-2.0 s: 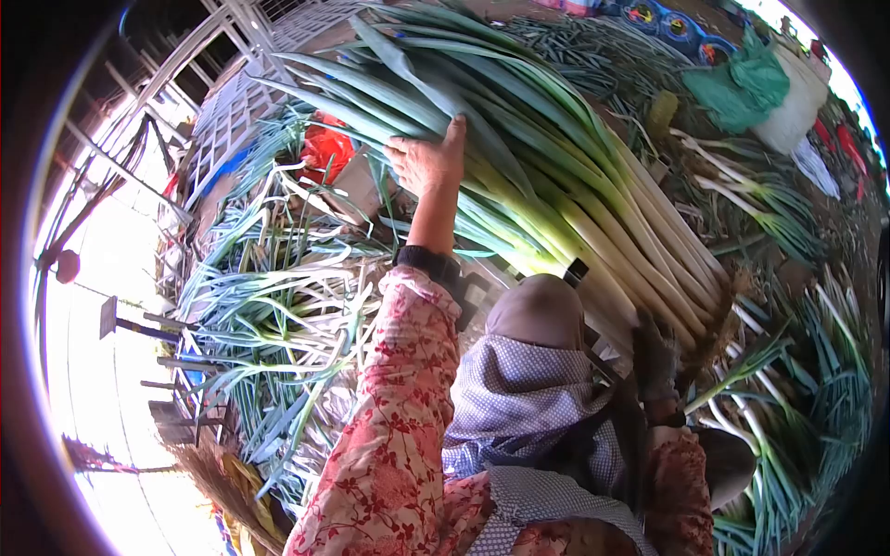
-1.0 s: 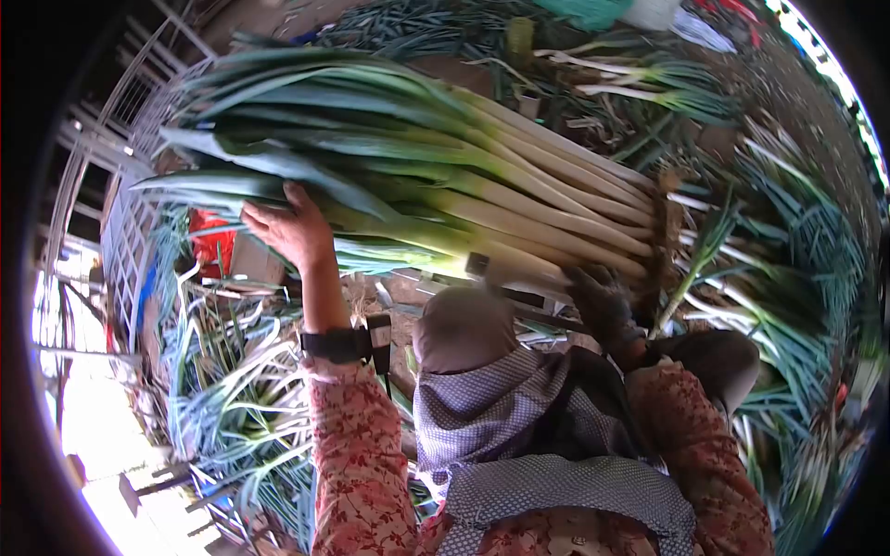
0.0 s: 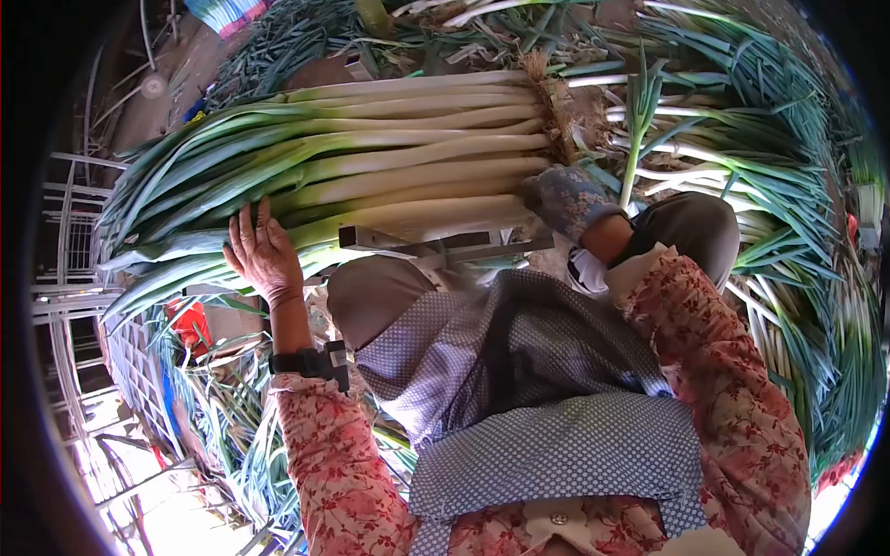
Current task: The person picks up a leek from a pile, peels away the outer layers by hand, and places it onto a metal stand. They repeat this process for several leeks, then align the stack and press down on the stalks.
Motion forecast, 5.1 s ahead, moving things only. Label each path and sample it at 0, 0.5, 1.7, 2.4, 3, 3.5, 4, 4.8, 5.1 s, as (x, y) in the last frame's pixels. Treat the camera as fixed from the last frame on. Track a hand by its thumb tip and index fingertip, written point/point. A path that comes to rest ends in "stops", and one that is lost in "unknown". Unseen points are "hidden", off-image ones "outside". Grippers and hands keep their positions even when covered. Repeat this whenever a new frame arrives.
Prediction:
thick leek with straight white stalk: hidden hidden (710, 271) (733, 266) (725, 248) (764, 231) (771, 150) (660, 128) (629, 100)
left hand: (270, 222)/(262, 197) (285, 210)/(269, 190) (535, 279)/(533, 274) (531, 285)/(530, 276) (535, 288)/(535, 277) (561, 289)/(559, 273) (640, 229)/(626, 176) (662, 59)/(646, 61) (635, 41)/(621, 50)
right hand: (534, 201)/(531, 196) (602, 138)/(590, 118) (659, 293)/(660, 297) (685, 297)/(681, 287) (681, 328)/(681, 319) (729, 330)/(733, 305) (748, 286)/(744, 245) (723, 302)/(732, 281) (724, 307)/(730, 277)

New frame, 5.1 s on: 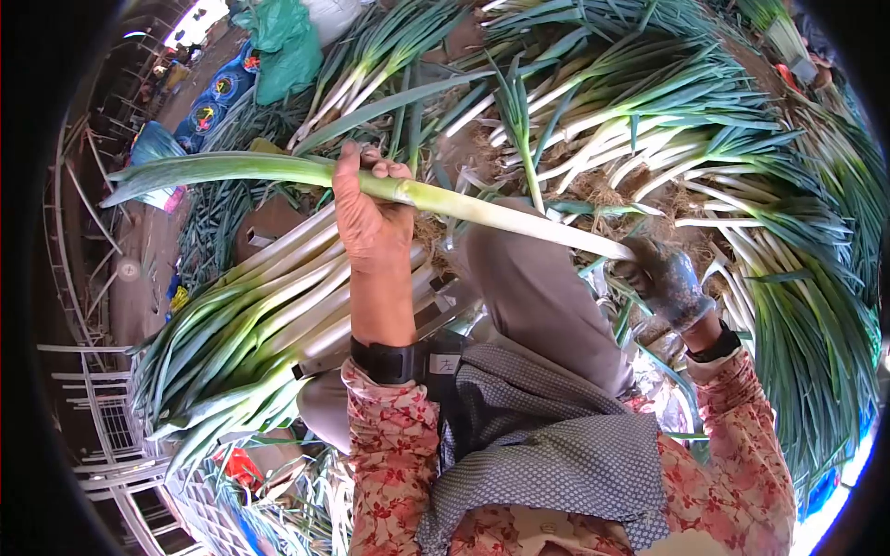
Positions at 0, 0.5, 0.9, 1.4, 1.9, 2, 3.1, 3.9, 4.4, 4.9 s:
thick leek with straight white stalk: (382, 188) (377, 168) (239, 280) (230, 355) (271, 359) (270, 357) (277, 350) (278, 347) (275, 350) (281, 346)
left hand: (349, 145)/(354, 154) (289, 168)/(341, 119) (100, 346)/(98, 237) (127, 415)/(136, 403) (265, 365)/(252, 356) (266, 366)/(251, 356) (264, 352)/(256, 356) (260, 345)/(257, 346) (260, 345)/(258, 346) (272, 352)/(262, 346)
right hand: (633, 274)/(621, 243) (596, 268)/(591, 270) (535, 270)/(546, 262) (337, 301)/(328, 285) (362, 303)/(352, 292) (364, 297)/(356, 288) (398, 270)/(399, 265) (380, 280)/(380, 272) (439, 341)/(430, 331) (406, 268)/(398, 262)

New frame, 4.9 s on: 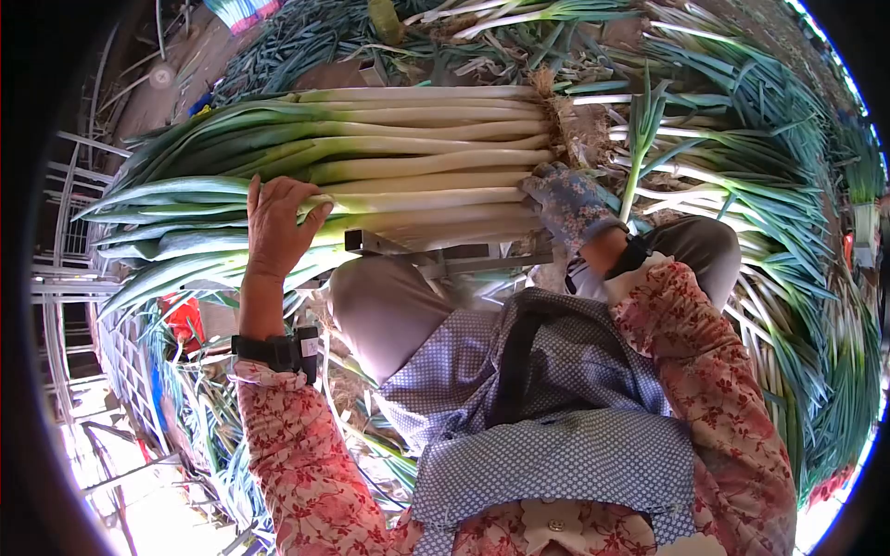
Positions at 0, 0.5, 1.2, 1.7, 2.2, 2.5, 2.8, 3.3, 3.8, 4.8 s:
thick leek with straight white stalk: (342, 203) (344, 198) (344, 192) (345, 193) (345, 197) (347, 198) (343, 192) (340, 210) (307, 213) (330, 217)
left hand: (325, 204)/(313, 192) (329, 199)/(315, 193) (330, 193)/(310, 191) (332, 192)/(313, 193) (331, 197)/(312, 192) (331, 203)/(314, 194) (327, 202)/(310, 185) (327, 214)/(319, 207) (272, 216)/(262, 205) (279, 200)/(265, 198)
right hand: (536, 198)/(529, 187) (528, 198)/(528, 191) (541, 240)/(541, 227) (517, 202)/(512, 187) (622, 130)/(621, 119) (558, 153)/(553, 128) (473, 199)/(465, 177) (483, 202)/(471, 190) (483, 205)/(468, 193) (747, 225)/(736, 218)

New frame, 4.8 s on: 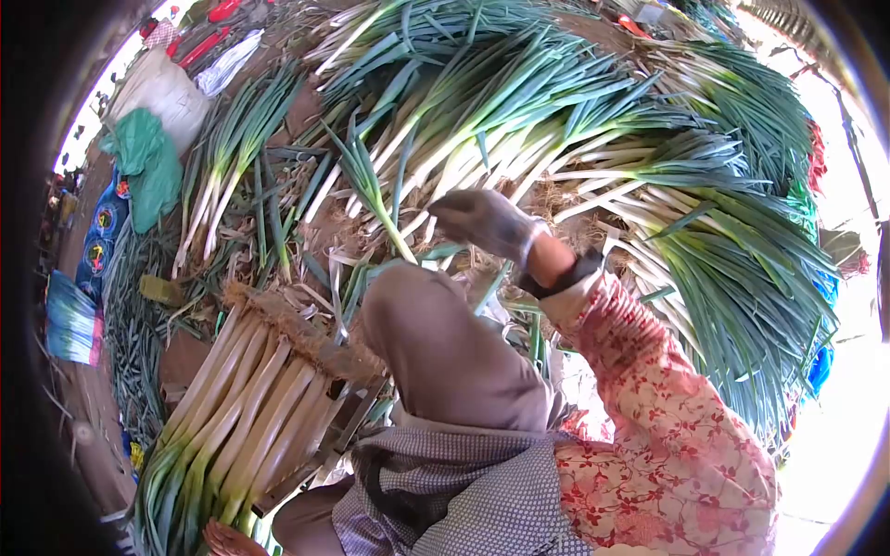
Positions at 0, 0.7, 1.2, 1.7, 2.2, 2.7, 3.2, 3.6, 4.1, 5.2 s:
leek with curved white stalk: (567, 140) (567, 140) (553, 162) (536, 188) (553, 158) (92, 203) (221, 480) (220, 478) (230, 478) (216, 493)

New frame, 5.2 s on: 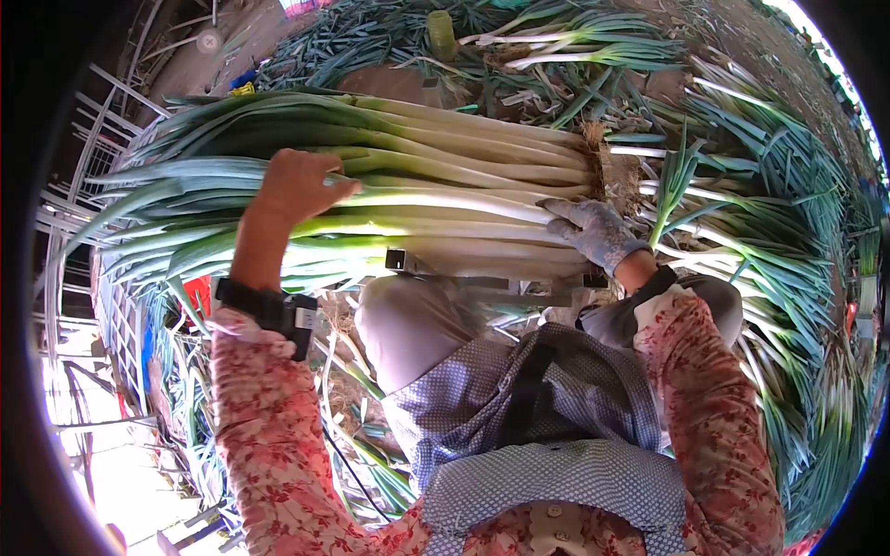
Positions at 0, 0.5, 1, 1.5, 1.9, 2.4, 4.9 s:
leek with curved white stalk: (359, 195) (347, 169) (361, 198) (365, 207) (370, 206) (378, 213) (378, 213)
left hand: (352, 184)/(330, 174) (327, 183)/(336, 150) (361, 208)/(350, 176) (350, 198)/(345, 180) (348, 196)/(345, 184) (339, 202)/(342, 187) (357, 191)/(342, 174)
right hand: (554, 223)/(546, 200) (567, 191)/(555, 174) (561, 220)/(556, 203) (546, 240)/(543, 206) (545, 244)/(543, 208) (550, 244)/(552, 223) (691, 316)/(690, 325)

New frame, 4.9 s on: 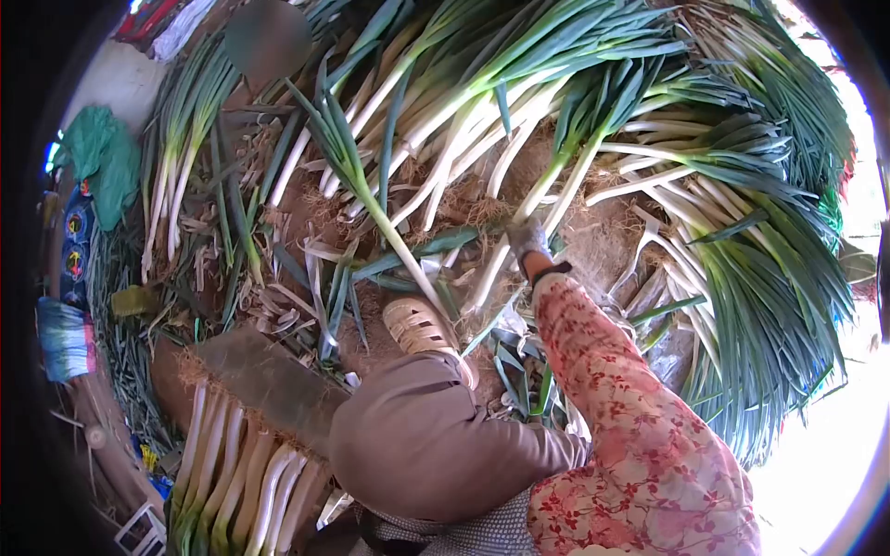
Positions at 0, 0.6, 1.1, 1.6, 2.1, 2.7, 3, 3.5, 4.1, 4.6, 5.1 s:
leek with long drooping leaf: (559, 163) (562, 155) (578, 122) hidden (232, 549) (237, 555) outside hidden (157, 539) (194, 554) outside

